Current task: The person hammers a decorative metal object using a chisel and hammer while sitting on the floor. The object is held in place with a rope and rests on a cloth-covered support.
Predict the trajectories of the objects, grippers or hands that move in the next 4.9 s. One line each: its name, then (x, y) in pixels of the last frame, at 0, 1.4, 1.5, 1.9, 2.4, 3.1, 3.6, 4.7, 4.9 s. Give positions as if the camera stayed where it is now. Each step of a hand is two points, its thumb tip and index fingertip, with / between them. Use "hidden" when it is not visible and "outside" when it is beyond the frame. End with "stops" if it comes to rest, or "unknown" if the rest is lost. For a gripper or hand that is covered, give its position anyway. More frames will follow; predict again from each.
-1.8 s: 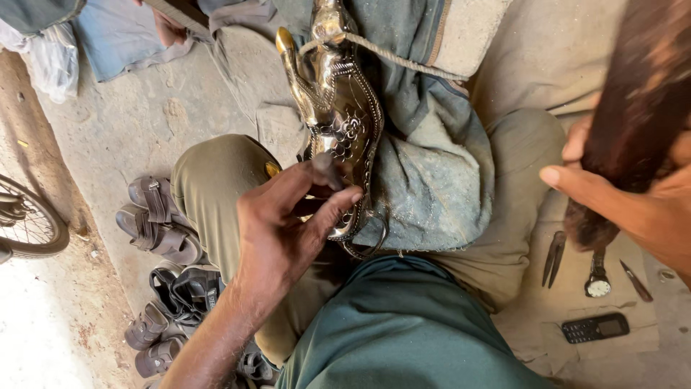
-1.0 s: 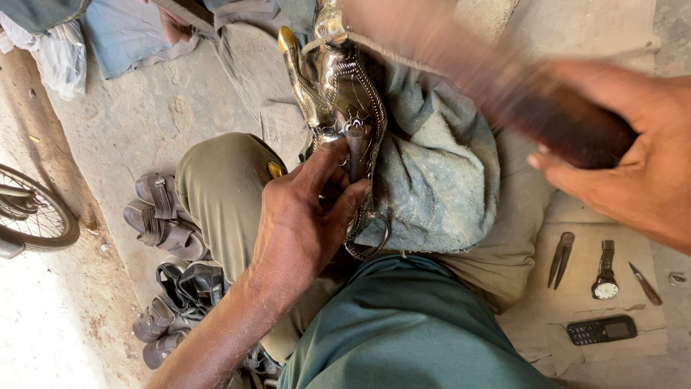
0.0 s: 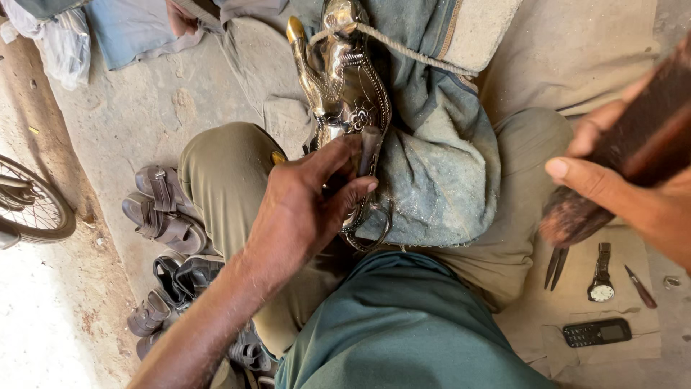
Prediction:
metal chisel: (367, 153) (362, 187) (357, 187) (356, 186) (373, 181) (404, 200) (405, 214) (365, 180) (364, 187)
wooden mallet stick: (637, 140) (469, 163) (519, 99) (481, 156) (530, 139) (593, 191) (546, 233) (557, 169) (507, 198)
left hand: (373, 189)/(360, 149) (365, 206)/(357, 176) (364, 208)/(354, 184) (364, 208)/(353, 176) (373, 208)/(375, 170) (369, 200)/(400, 186) (375, 194)/(420, 197) (358, 212)/(374, 167) (358, 210)/(374, 169)
right hand: (552, 168)/(572, 124) (526, 184)/(510, 127) (539, 191)/(531, 123) (547, 205)/(546, 147) (529, 227)/(537, 202) (501, 259)/(515, 243) (482, 271)/(495, 265) (519, 232)/(549, 200) (530, 239)/(546, 199)

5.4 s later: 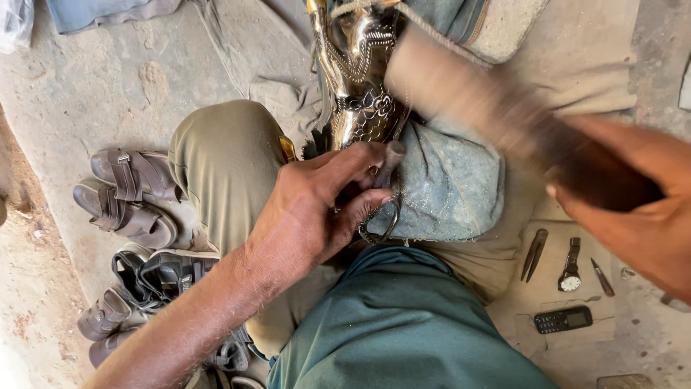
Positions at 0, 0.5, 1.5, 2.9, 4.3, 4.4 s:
metal chisel: (389, 165) (358, 175) (424, 210) (418, 199) (351, 196) (344, 201)
wooden mallet stick: (518, 124) (507, 86) (571, 209) (617, 226) (650, 94) (469, 163)
left hand: (391, 200)/(389, 157) (372, 201)/(351, 174) (395, 224)/(422, 203) (391, 216)/(446, 192) (358, 219)/(346, 187) (362, 214)/(342, 200)
right hand: (572, 189)/(548, 134) (537, 158)/(537, 128) (520, 251)/(539, 246) (523, 245)/(539, 223) (585, 191)/(566, 135) (607, 180)/(532, 155)

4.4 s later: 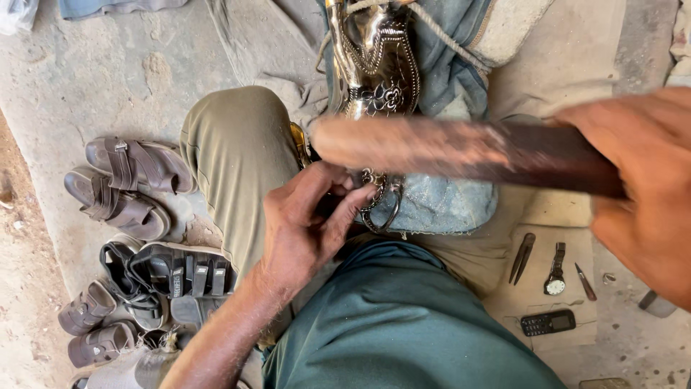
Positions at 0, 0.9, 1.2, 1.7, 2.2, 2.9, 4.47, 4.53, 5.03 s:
metal chisel: (354, 178) hidden hidden (251, 191) (260, 203) (263, 91) outside outside (330, 9)
wooden mallet stick: (470, 149) (414, 153) (423, 174) (628, 150) (569, 178) (521, 152) hidden hidden (472, 258)
white rope: (432, 26) (432, 26) (432, 26) (432, 26) (432, 26) (432, 26) (432, 26) (432, 26) (409, 27)
left hand: (370, 192)/(352, 177) (362, 199)/(340, 193) (359, 205)/(334, 205) (281, 183)/(255, 185) (288, 186)/(270, 174) (298, 123)/(288, 96) (334, 0)/outside (333, 1)/outside (331, 8)/outside
right hand: (593, 165)/(528, 142) (572, 181)/(518, 110) (566, 191)/(515, 107) (555, 185)/(586, 158) (516, 202)/(539, 167) (490, 171)/(513, 139) (439, 225)/(447, 202) (432, 226)/(438, 205) (388, 249)/(387, 228)

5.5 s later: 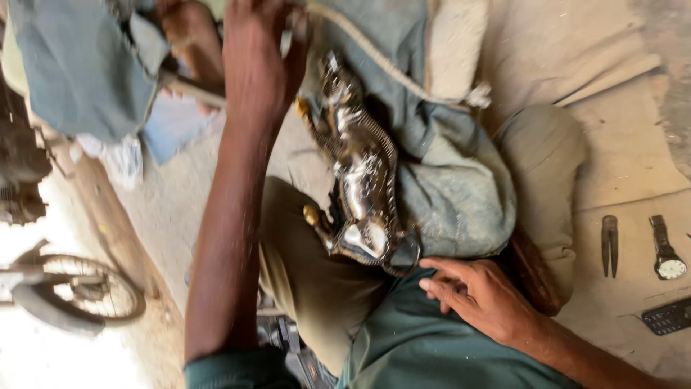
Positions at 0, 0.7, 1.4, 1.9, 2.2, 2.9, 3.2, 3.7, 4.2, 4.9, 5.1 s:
metal chisel: hidden hidden (302, 376) (312, 315) (319, 272) (341, 145) (354, 136) (331, 121) (343, 151) (355, 145) (359, 144)
wooden mallet stick: (531, 270) (531, 270) (531, 270) (531, 270) (531, 270) (663, 185) outside outside outside (321, 111) (281, 142)
brass bull figurine: (364, 170) (391, 205) (393, 237) (384, 232) (384, 235) (364, 243) stops
white rope: (341, 116) (276, 150) stops
blue-green denim cloth: (432, 130) (432, 130) (432, 130) (333, 100) (331, 116) (289, 124) stops
right hand: (426, 286)/(420, 264) (551, 171)/(524, 195) (387, 110)/(404, 133) outside (346, 98)/(344, 64) (517, 257)/(517, 189) (671, 217)/outside (684, 128)/outside outside outside (482, 29)/(369, 12)

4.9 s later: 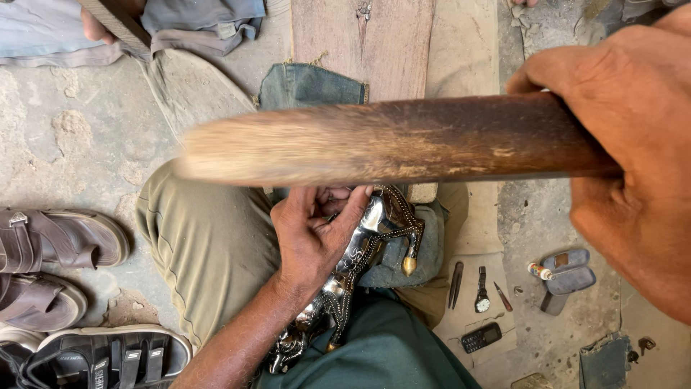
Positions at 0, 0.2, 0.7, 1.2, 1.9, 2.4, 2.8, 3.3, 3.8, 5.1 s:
metal chisel: (355, 169) (359, 169) (371, 168) (400, 160) (435, 195) (432, 235) (369, 159) (371, 165) (370, 165) (437, 210)
wooden mallet stick: (410, 140) (378, 156) (483, 129) (520, 126) (576, 208) (622, 323) (642, 221) (532, 121) (493, 81) (521, 254)
left hand: (365, 190)/(345, 173) (368, 193)/(349, 181) (384, 190)/(365, 166) (399, 189)/(395, 147) (409, 209)/(442, 188) (398, 210)/(444, 223) (378, 192)/(371, 149) (380, 196)/(364, 153) (381, 191)/(361, 154) (414, 200)/(459, 192)
right hand: (583, 134)/(530, 85) (569, 143)/(510, 93) (585, 123)/(551, 74) (596, 184)/(566, 146) (552, 240)/(562, 233) (533, 239)/(549, 241) (561, 234)/(592, 222) (613, 159)/(614, 125) (582, 144)/(572, 98) (480, 294)/(496, 278)

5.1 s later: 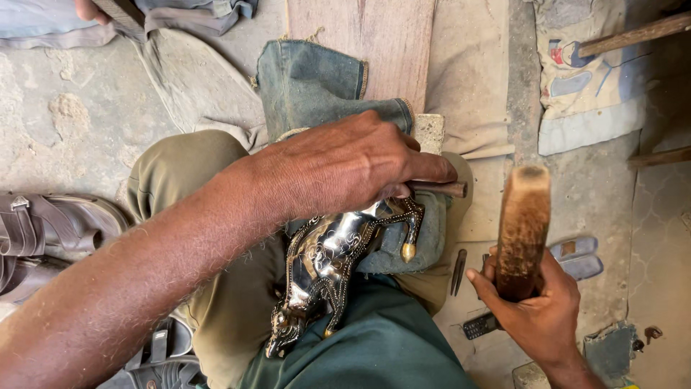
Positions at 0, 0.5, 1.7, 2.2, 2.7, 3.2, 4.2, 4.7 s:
metal chisel: (434, 188) (430, 193) (427, 192) (425, 194) (419, 237) (379, 130) (395, 117) (416, 134)
wooden mallet stick: (521, 236) (535, 265) (543, 246) (511, 238) (461, 262) (490, 238) (536, 60) (591, 112)
left hand: (410, 178)/(457, 170) (412, 195)/(450, 189) (397, 181)/(441, 175) (380, 182)/(431, 180) (394, 200)/(395, 213) (380, 164)/(379, 127) (394, 157)/(394, 109) (404, 162)/(421, 120)
right hand: (479, 277)/(496, 261) (472, 277)/(495, 263) (491, 263)/(508, 253) (508, 267)/(526, 258) (452, 263)/(467, 260) (472, 238)/(476, 219) (537, 120)/(530, 91) (543, 166)/(551, 130)

